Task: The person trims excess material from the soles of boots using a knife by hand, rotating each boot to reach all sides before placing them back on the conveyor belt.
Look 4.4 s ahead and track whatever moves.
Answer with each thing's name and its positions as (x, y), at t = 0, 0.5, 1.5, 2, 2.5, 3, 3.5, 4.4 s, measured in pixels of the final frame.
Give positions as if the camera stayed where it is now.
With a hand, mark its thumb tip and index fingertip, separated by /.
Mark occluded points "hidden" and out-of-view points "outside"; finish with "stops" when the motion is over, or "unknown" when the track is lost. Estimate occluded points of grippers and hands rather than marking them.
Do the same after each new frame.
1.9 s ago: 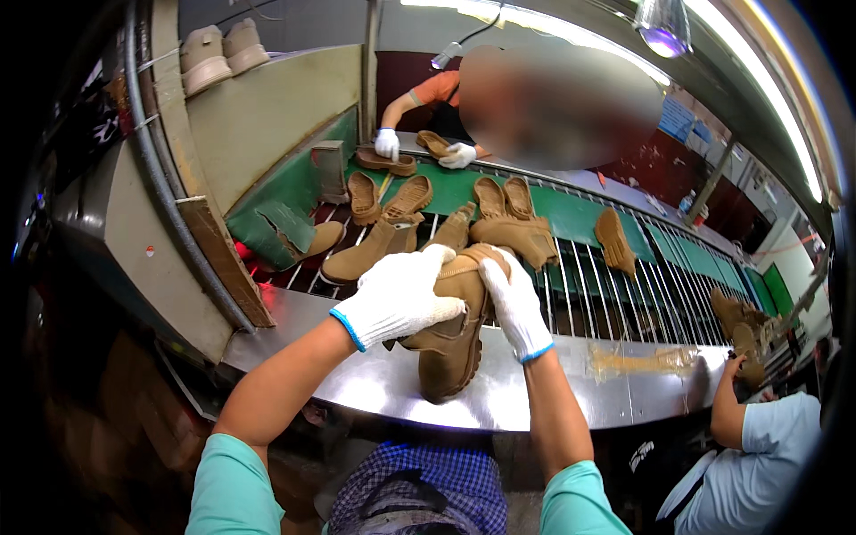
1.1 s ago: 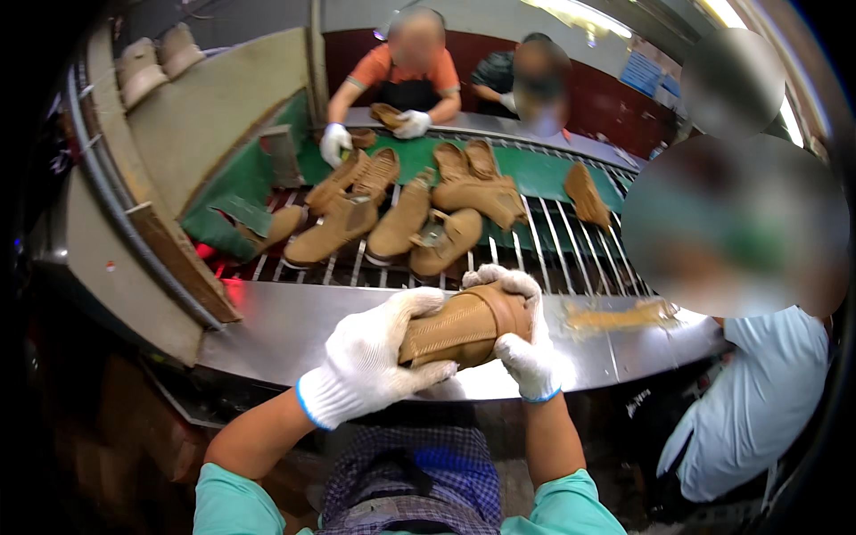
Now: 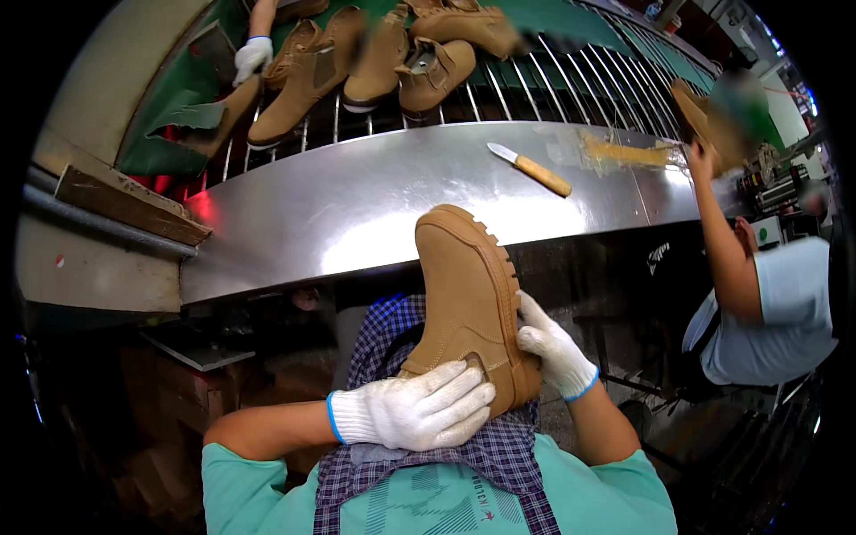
tan ankle boot with lugged sole: (468, 310) (556, 170) (631, 106) stops
tan rubber sole: (290, 51) (290, 51) (290, 51) (279, 36) (191, 179) (284, 244) stops
tan rubber sole: (341, 27) (341, 27) (341, 27) (316, 23) (232, 138) (279, 196) (316, 208) (316, 208)
tan suede boot upper: (301, 88) (301, 88) (301, 88) (301, 88) (301, 88) (301, 88) (323, 85) hidden
left hand: (468, 420)/(480, 408) (408, 327)/(403, 301) (313, 84)/(323, 59) (296, 64)/(299, 51) (237, 227)/(229, 206) (341, 257)/(324, 210) (336, 83)/(311, 74) (365, 132)/(346, 132)
right hand: (520, 327)/(498, 294) (594, 141)/(556, 136) (335, 174)/(331, 165) (329, 166)/(325, 161) (330, 153)/(328, 146) (432, 195)/(432, 180) (444, 210)/(446, 202) (402, 146)/(376, 172)

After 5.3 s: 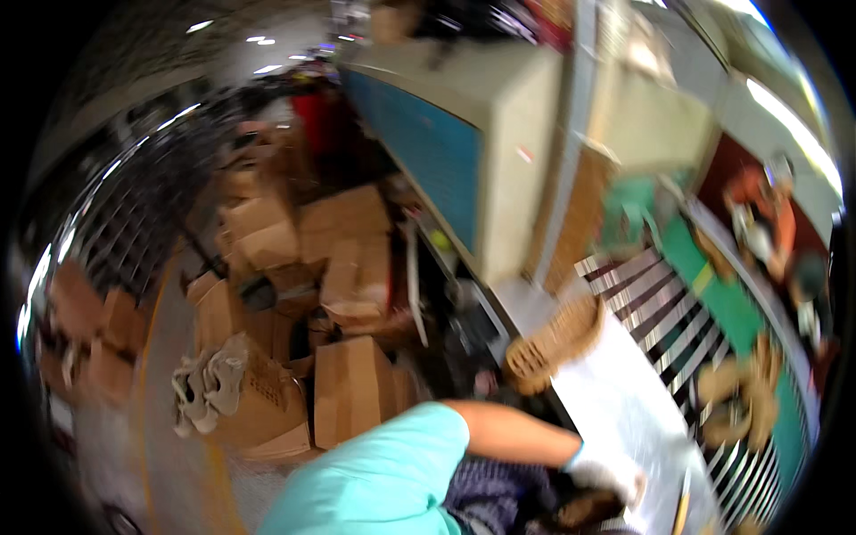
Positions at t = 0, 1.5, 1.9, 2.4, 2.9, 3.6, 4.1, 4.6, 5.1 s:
tan rubber sole: hidden (603, 521) (598, 524) (584, 529) (647, 468) (633, 451) (631, 445) (636, 445) (638, 451)
tan suede boot upper: (588, 510) outside outside outside (592, 521) (575, 492) stops
wooden-handled knife: (683, 504) (683, 504) (683, 504) (683, 504) (683, 504) (690, 489) (610, 494) (633, 473) (628, 501)
left hand: (626, 499)/(633, 498) (638, 515)/(636, 522) (636, 519)/(632, 526) (627, 522)/(620, 532) (683, 459)/(670, 473) (642, 428)/(634, 438) (622, 463)/(629, 441) (618, 463)/(634, 446) (625, 462)/(636, 446)
right hand: (619, 481)/(592, 477) outside outside outside (613, 527)/(590, 511) (674, 512)/(687, 501) (604, 500)/(594, 501) (625, 485)/(616, 493) (614, 506)/(616, 505)

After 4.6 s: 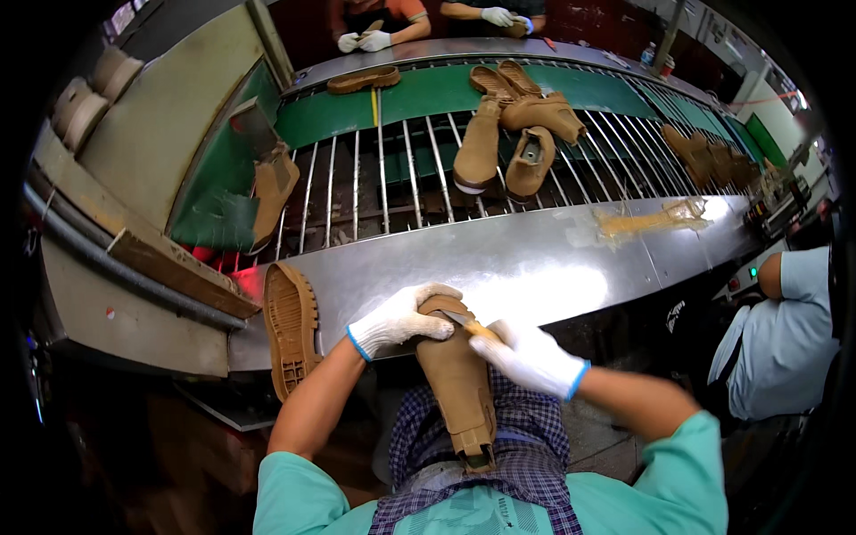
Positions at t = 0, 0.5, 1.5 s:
wooden-handled knife: (472, 326) (507, 337) (476, 355)
right hand: (475, 344)/(490, 343) (498, 357)/(508, 344) (481, 368)/(472, 380)

